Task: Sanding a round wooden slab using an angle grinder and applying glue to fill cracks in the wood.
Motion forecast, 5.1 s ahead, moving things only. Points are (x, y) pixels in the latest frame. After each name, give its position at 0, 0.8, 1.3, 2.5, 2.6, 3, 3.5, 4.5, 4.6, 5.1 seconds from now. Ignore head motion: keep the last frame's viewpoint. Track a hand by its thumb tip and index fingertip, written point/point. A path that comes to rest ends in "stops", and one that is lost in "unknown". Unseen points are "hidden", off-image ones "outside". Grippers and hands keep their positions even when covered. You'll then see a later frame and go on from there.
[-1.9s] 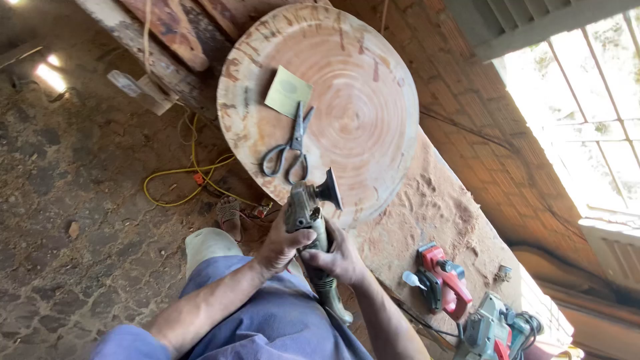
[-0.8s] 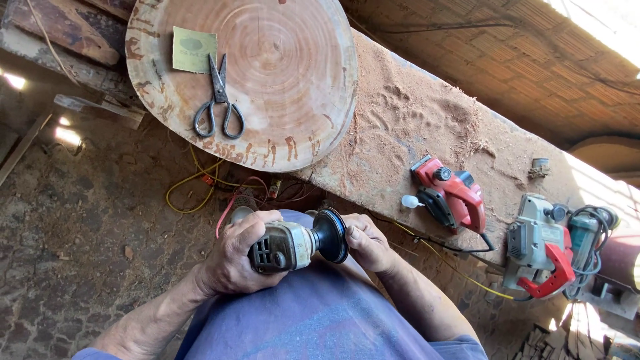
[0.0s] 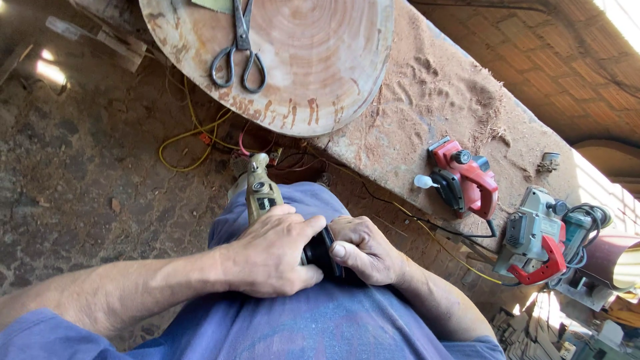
angle grinder: (270, 215) (289, 210) (304, 216) (216, 276) (220, 265) (283, 191) (293, 162) (327, 172) (333, 174) (332, 182)
worn round sanding disc: (335, 250) (340, 247) (342, 261) (409, 165) stops
left hand: (315, 276)/(307, 243) (315, 264)/(315, 238) (327, 274)/(338, 232) (226, 284)/(222, 264) (220, 267)/(222, 235) (265, 262)/(256, 230) (290, 232)/(267, 223) (310, 235)/(279, 224) (312, 239)/(288, 233) (305, 261)/(297, 245)
right hand: (335, 251)/(346, 255) (353, 247)/(357, 260) (352, 247)/(355, 267) (288, 248)/(289, 202) (226, 278)/(209, 228) (270, 215)/(262, 190) (287, 172)/(284, 161) (321, 180)/(311, 171) (326, 179)/(316, 171) (322, 187)/(312, 184)

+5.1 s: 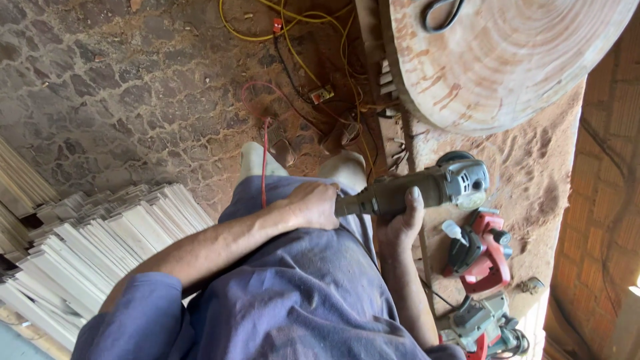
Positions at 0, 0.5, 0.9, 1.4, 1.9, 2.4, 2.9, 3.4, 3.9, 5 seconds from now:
angle grinder: (416, 190) (397, 167) (413, 158) (422, 149) (421, 146) (419, 146) (419, 146) (413, 150) (432, 166) (458, 103)
left hand: (326, 226)/(326, 205) (347, 216)/(334, 197) (352, 192)/(332, 179) (353, 185)/(335, 183) (351, 183)/(334, 184) (346, 182)/(325, 188) (349, 184)/(328, 191) (343, 185)/(327, 191) (366, 196)/(372, 149) (382, 165)/(382, 149)
right hand: (415, 191)/(400, 177) (404, 165)/(389, 151) (408, 156)/(404, 147) (408, 147)/(410, 135) (405, 146)/(404, 135) (407, 148)/(408, 134) (401, 147)/(401, 134) (397, 151)/(398, 139) (426, 166)/(422, 153) (418, 151)/(446, 141)

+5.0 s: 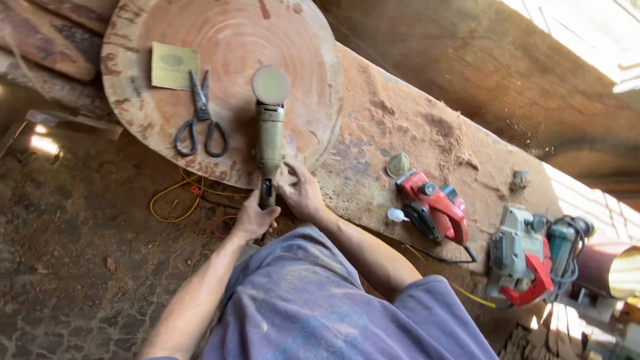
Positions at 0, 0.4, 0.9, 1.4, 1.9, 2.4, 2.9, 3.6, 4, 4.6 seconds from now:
angle grinder: (269, 135) (259, 113) (273, 121) (274, 133) (290, 132) (300, 133) stops
small white glue bottle: (396, 215) (396, 215) (373, 187) (273, 199) (219, 220) (179, 191) (167, 108) (123, 79) (124, 87) (157, 104)
black metal scissors: (202, 117) (202, 117) (202, 117) (202, 117) (202, 117) (202, 117) (216, 109) (240, 124) stops
yellow-green sandpaper square: (175, 67) (175, 67) (175, 67) (175, 67) (175, 67) (175, 67) (175, 67) (175, 67) (179, 92) (177, 93)
left hand: (279, 208)/(272, 199) (269, 185)/(260, 188) (285, 187)/(276, 195) (274, 218)/(264, 203) (243, 223)/(233, 215) (213, 196)/(203, 188) (188, 129)/(191, 131) (170, 115)/(165, 117) (173, 121)/(171, 117) (183, 127)/(177, 136)
right hand: (277, 182)/(290, 157) (380, 206)/(399, 205) (364, 194)/(374, 184) (272, 212)/(270, 200) (279, 152)/(304, 126) (282, 177)/(281, 158) (219, 165)/(214, 142) (217, 105)/(237, 105) (220, 133)/(223, 142) (210, 133)/(210, 140)

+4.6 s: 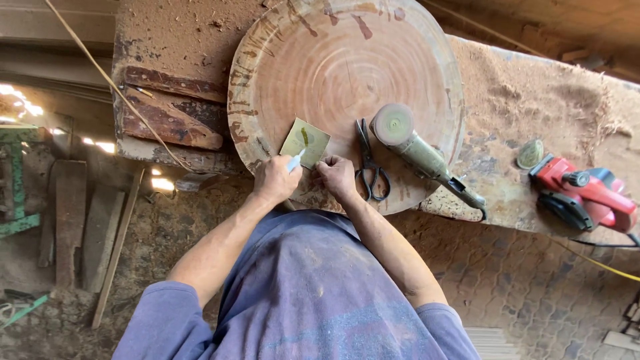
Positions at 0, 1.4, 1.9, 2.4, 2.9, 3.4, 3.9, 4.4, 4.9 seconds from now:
small white glue bottle: (294, 162) (305, 153) (280, 167) (288, 161) (297, 162) (309, 162) (356, 141) (378, 125) (387, 135)
black metal scissors: (369, 164) (369, 164) (369, 164) (369, 164) (369, 164) (369, 164) (369, 164) (373, 172) (417, 184)
left hand: (297, 164)/(292, 172) (305, 155)/(301, 164) (283, 169)/(278, 180) (293, 164)/(290, 174) (297, 165)/(292, 173) (310, 166)/(305, 164) (364, 148)/(358, 144) (386, 129)/(373, 128) (391, 139)/(378, 139)
right hand: (318, 162)/(318, 168) (318, 164)/(318, 169) (318, 163)/(316, 169) (319, 165)/(318, 171) (320, 167)/(319, 174) (323, 169)/(322, 169) (407, 125)/(400, 122) (359, 179)/(366, 151) (404, 208)/(414, 179)

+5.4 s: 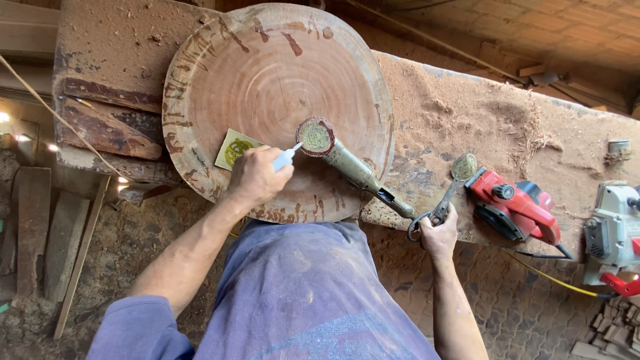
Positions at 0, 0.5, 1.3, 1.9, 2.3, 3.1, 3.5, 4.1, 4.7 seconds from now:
angle grinder: (352, 168) (352, 168) (338, 169) (341, 169) (340, 167) (344, 165) (341, 163) (327, 164) (333, 160)
small white glue bottle: (284, 158) (272, 158) (278, 162) (284, 150) (301, 167) (290, 139) (294, 166) (405, 169) (415, 170)
black metal scissors: (439, 212) (435, 214) (426, 207) stops
left hand: (285, 162)/(277, 166) (275, 161)/(269, 171) (282, 165)/(279, 172) (291, 153)/(284, 160) (305, 169)/(297, 175) (291, 142)/(284, 152) (300, 173)/(292, 176) (322, 222)/(312, 207) (306, 229)/(294, 229)
right hand: (424, 216)/(448, 203) (425, 220)/(446, 204) (375, 188)/(385, 169) (360, 196)/(371, 171) (361, 195)/(369, 169) (362, 193)/(369, 167) (354, 193)/(363, 173) (397, 170)/(409, 158) (332, 181)/(348, 139)

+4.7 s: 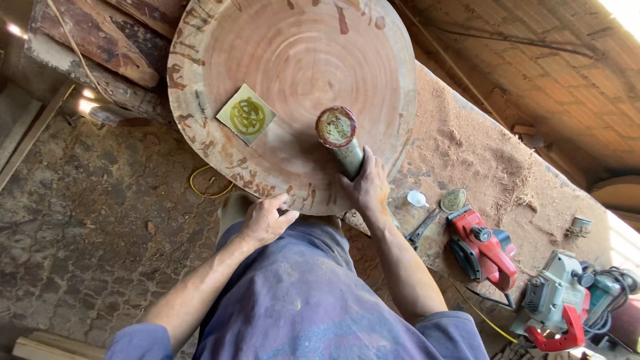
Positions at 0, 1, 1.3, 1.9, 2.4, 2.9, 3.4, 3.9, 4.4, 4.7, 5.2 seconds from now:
angle grinder: (349, 158) (198, 144) (210, 146) (214, 145) (212, 148) (218, 160) (226, 158) (226, 158) (218, 161) (216, 154) (217, 152)
yellow-green sandpaper square: (246, 114) (246, 114) (246, 114) (246, 114) (246, 114) (246, 114) (236, 122) (240, 131) (233, 129) (232, 124) (232, 121)
left hand: (296, 214)/(284, 210) (211, 159)/(195, 132) (222, 163)/(202, 123) (223, 161)/(206, 122) (225, 163)/(209, 135) (231, 166)/(212, 140) (244, 168)/(225, 151) (236, 169)/(223, 150) (241, 173)/(231, 155) (244, 176)/(231, 157) (237, 172)/(225, 149)
right hand: (338, 178)/(369, 144) (245, 157)/(252, 129) (244, 154)/(253, 129) (247, 156)/(256, 131) (249, 151)/(258, 127) (247, 155)/(254, 133) (263, 167)/(260, 143) (265, 146)/(266, 133) (220, 144)/(229, 135) (219, 141)/(228, 133) (219, 134)/(227, 127)

